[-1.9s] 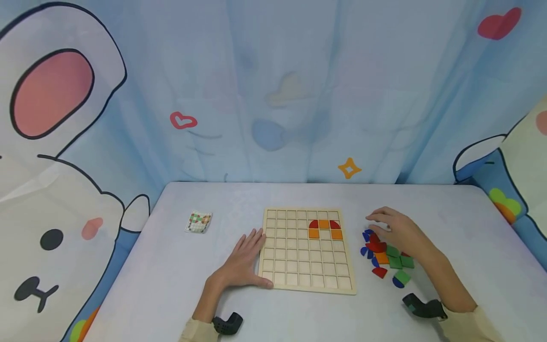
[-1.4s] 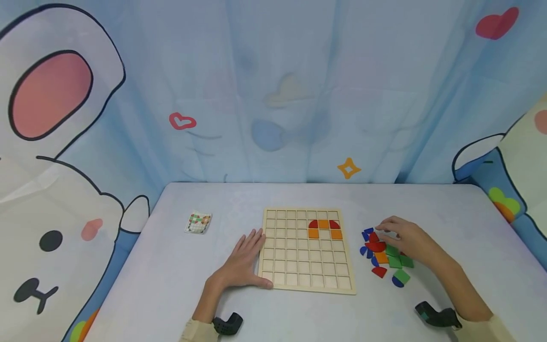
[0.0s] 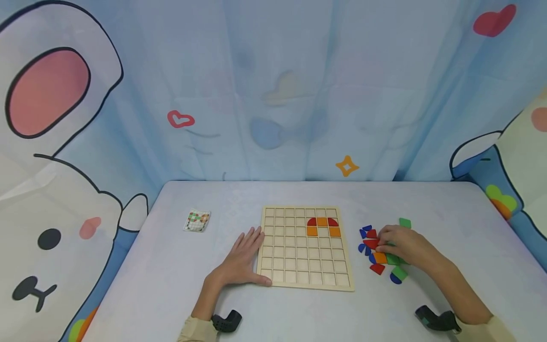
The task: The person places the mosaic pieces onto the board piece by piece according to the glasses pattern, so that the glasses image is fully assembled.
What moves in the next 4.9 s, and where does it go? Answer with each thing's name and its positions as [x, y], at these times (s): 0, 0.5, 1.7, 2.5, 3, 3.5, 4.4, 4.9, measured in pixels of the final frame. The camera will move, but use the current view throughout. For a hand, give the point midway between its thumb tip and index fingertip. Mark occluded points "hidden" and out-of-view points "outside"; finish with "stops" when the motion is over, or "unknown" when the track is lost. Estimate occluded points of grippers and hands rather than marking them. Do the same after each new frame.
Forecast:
red quarter-circle piece: [380, 242] [380, 242] [335, 244] stops
orange square piece: [380, 257] [380, 257] [380, 257] [380, 257] [380, 257] [380, 257] [380, 256] [358, 244]
right hand: [390, 251] [389, 251] [345, 247] [346, 244] [371, 239] [385, 253] [392, 260] [372, 243]

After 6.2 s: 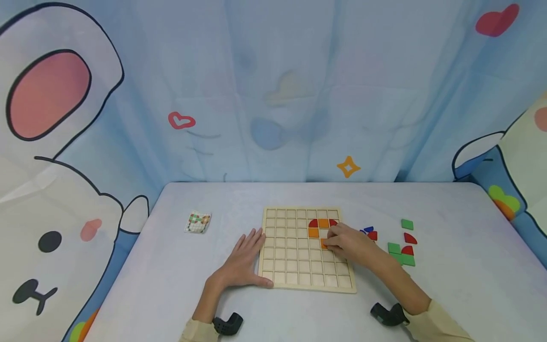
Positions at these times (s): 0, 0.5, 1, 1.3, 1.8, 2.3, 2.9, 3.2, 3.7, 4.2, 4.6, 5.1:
red quarter-circle piece: [372, 245] [372, 245] [372, 245] [372, 245] [373, 240] [371, 242] [337, 235] [314, 242] stops
right hand: [340, 244] [358, 231] [381, 234] [381, 237] [379, 246] [379, 245] [347, 237] [327, 244] [327, 245] [327, 245] [339, 234] [378, 223]

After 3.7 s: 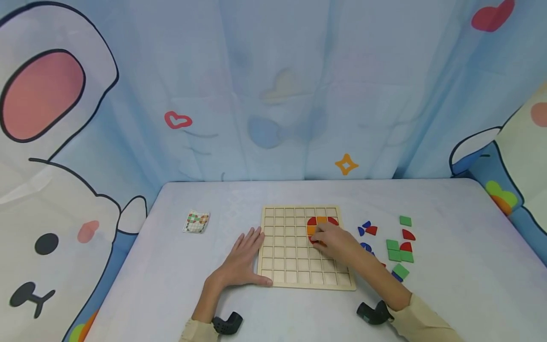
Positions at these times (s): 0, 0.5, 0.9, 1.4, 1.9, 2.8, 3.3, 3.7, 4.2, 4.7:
blue semicircle piece: [367, 224] [367, 224] [367, 224] [366, 225] [365, 224] [366, 225] [350, 232] [336, 251] stops
right hand: [326, 243] [326, 243] [338, 232] [376, 220] [378, 227] [376, 226] [358, 234] [347, 255] stops

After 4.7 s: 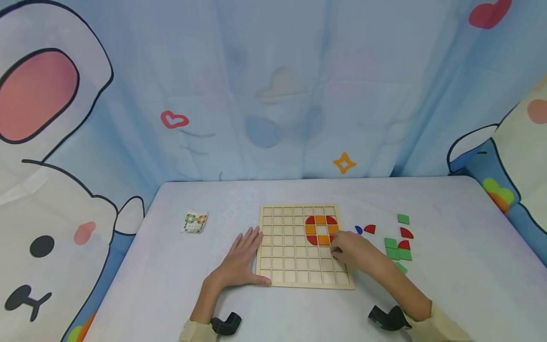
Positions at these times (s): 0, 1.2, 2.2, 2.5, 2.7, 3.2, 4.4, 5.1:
blue semicircle piece: [359, 230] [359, 229] [358, 230] [344, 238] [339, 256] [339, 266] stops
right hand: [344, 255] [367, 229] [365, 231] [355, 241] [352, 258] [351, 269] [355, 254] [377, 253]

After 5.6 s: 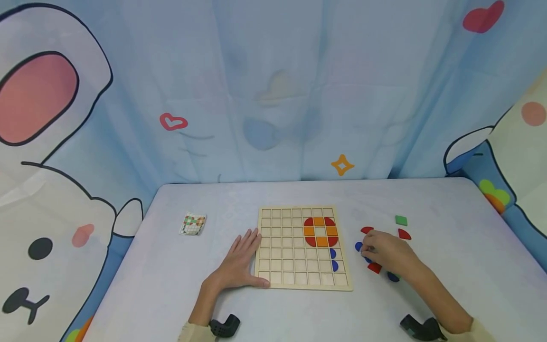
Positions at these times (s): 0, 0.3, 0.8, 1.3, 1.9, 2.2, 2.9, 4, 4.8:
blue semicircle piece: [364, 250] [363, 250] [340, 265] [330, 276] hidden hidden [328, 282] stops
right hand: [373, 254] [373, 255] [350, 267] [339, 280] [340, 281] [340, 281] [340, 283] [407, 219] [411, 223]

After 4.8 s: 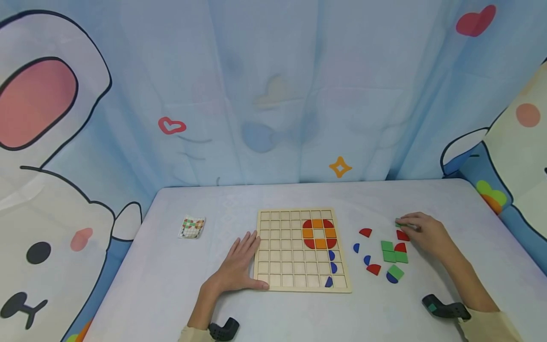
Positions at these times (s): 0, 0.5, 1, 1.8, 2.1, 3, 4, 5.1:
green square piece: [400, 223] [385, 217] [317, 230] [296, 233] stops
right hand: [410, 224] [397, 219] [329, 230] [310, 236] [316, 229] [394, 239] [413, 242] [414, 246]

